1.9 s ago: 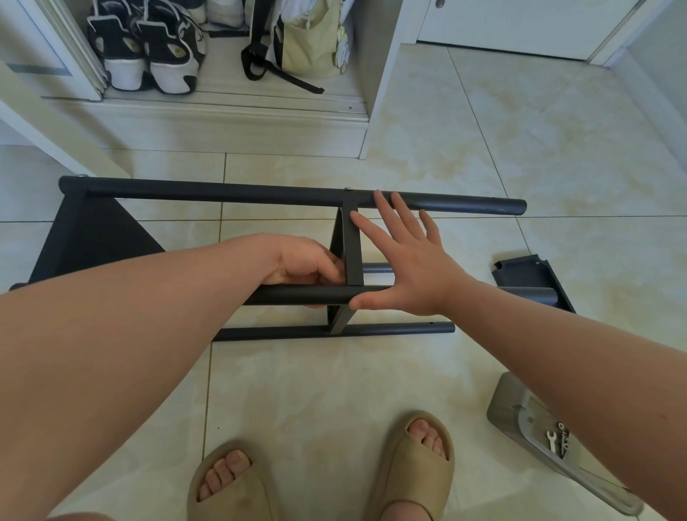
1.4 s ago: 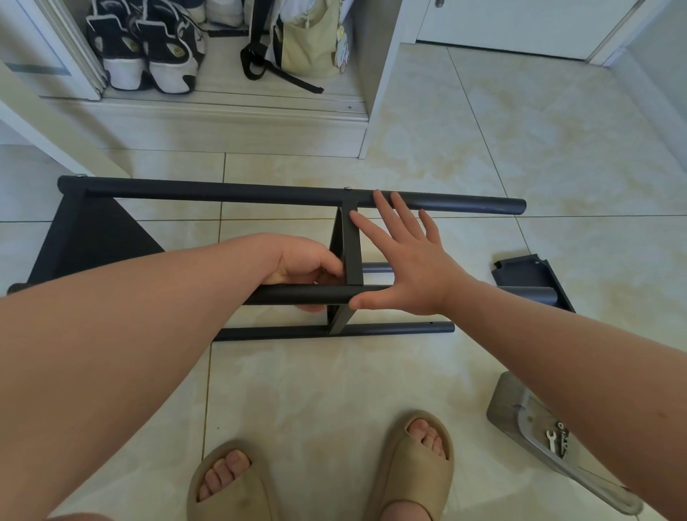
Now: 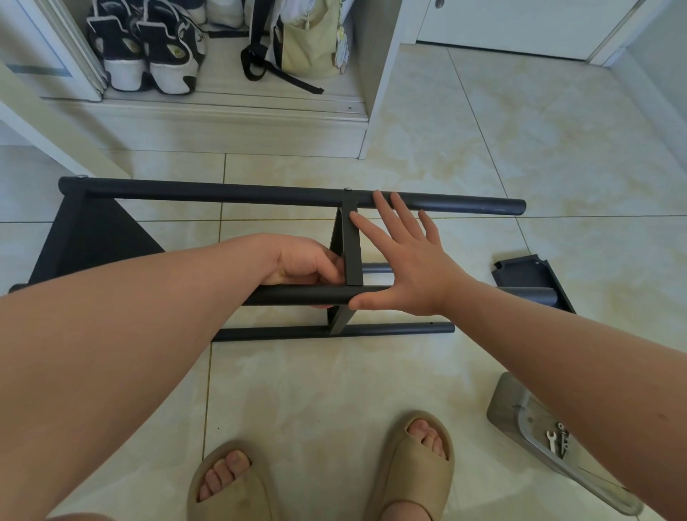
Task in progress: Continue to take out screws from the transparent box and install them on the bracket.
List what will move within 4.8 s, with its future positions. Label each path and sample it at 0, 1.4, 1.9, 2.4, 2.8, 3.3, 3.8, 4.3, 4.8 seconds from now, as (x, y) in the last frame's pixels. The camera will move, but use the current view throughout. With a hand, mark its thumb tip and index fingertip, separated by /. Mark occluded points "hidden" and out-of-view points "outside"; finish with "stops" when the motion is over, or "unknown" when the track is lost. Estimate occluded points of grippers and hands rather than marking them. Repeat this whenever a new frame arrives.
left hand: (340, 291)/(353, 291) (341, 286)/(354, 286) (340, 291)/(352, 292) (341, 288)/(354, 286) (345, 287)/(352, 294) (341, 289)/(354, 289) (344, 287)/(353, 293) (339, 291)/(352, 290) (341, 299)/(313, 303)
right hand: (348, 298)/(353, 209) (347, 297)/(352, 210) (348, 298)/(353, 210) (348, 297)/(353, 209) (348, 298)/(353, 210) (348, 296)/(353, 209) (348, 298)/(353, 210) (349, 299)/(354, 210) (375, 319)/(370, 279)

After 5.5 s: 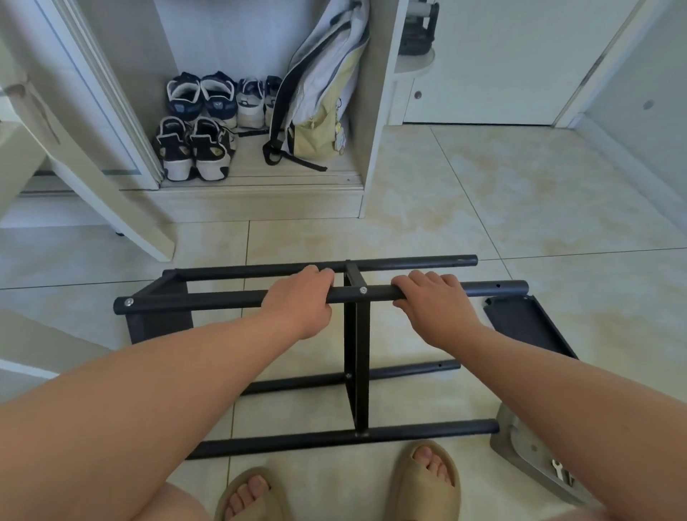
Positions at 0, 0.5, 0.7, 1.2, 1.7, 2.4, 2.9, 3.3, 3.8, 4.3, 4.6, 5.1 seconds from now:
black metal shelf frame: (355, 338) (349, 322) (352, 322) (348, 315) (346, 303) (337, 295) (334, 280) (336, 290) stops
silver screw: hidden hidden hidden hidden hidden hidden hidden hidden hidden hidden (542, 438) (442, 354)
left hand: (326, 297)/(327, 291) (319, 246)/(318, 240) (318, 247)/(317, 243) (328, 259)/(324, 241) (365, 332)/(352, 347) (353, 319)/(338, 335) (379, 307)/(371, 289) (492, 397)/(483, 385) (515, 424)/(509, 429) (516, 421)/(517, 425) (505, 416)/(496, 402) (406, 327)/(408, 329)
right hand: (394, 296)/(395, 285) (377, 253)/(373, 242) (368, 247)/(368, 241) (365, 262)/(368, 241) (366, 353)/(369, 346) (353, 337)/(362, 338) (420, 351)/(420, 328) (550, 419)/(548, 399) (553, 472)/(542, 460) (551, 481)/(545, 484) (547, 441)/(539, 435) (442, 348)/(431, 347)

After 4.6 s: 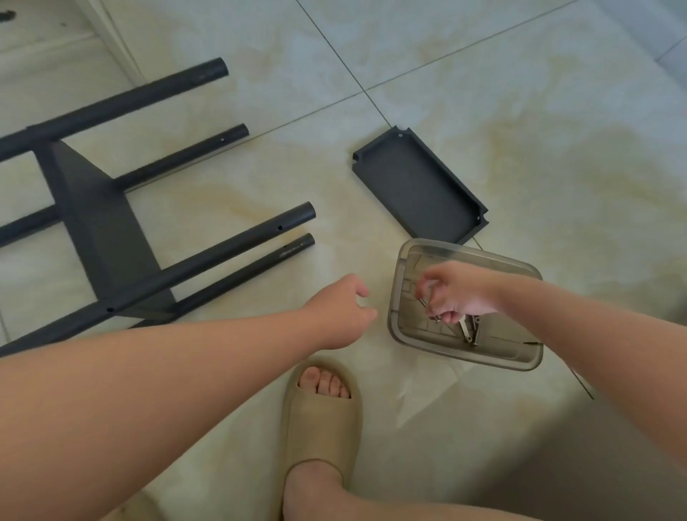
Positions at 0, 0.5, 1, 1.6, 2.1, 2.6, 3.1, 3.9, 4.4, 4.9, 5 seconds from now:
silver screw: (428, 308) (245, 277) (102, 313) (114, 314) (114, 311) (117, 314) (118, 310) (112, 317) (111, 316) stops
left hand: (375, 308)/(368, 292) (172, 259)/(179, 261) (59, 263)/(80, 275) (108, 274)/(116, 302) (106, 274)/(117, 301) (106, 274)/(113, 301) (105, 274)/(114, 301) (104, 274)/(112, 304) (104, 274)/(113, 303) (105, 275)/(107, 297) (105, 275)/(106, 295)
right hand: (434, 311)/(425, 307) (239, 268)/(222, 274) (101, 319)/(77, 318) (127, 329)/(105, 328) (123, 324)/(103, 323) (124, 314)/(112, 318) (129, 314)/(118, 320) (123, 316)/(104, 323) (121, 313)/(103, 320) (105, 306)/(130, 301) (97, 312)/(137, 302)

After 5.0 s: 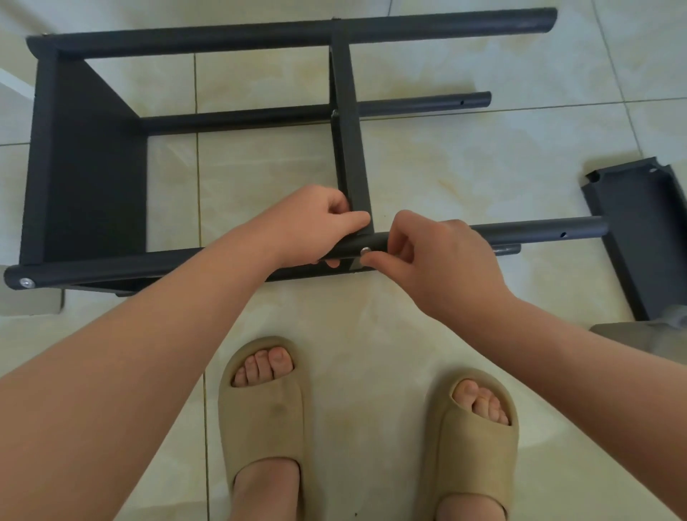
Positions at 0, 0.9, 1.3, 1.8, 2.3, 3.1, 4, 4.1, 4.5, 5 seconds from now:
left hand: (369, 212)/(353, 231) (655, 381)/(613, 337) (659, 373)/(635, 374) (659, 373)/(634, 370) (658, 236)/(662, 283) (329, 176)/(357, 174) (346, 233)/(357, 236) (346, 235)/(357, 236) (347, 232)/(358, 233) (354, 234)/(360, 240)
right hand: (361, 250)/(397, 254) outside outside/(676, 402) (675, 398)/(668, 392) outside (383, 223)/(393, 202) (352, 247)/(347, 157) stops

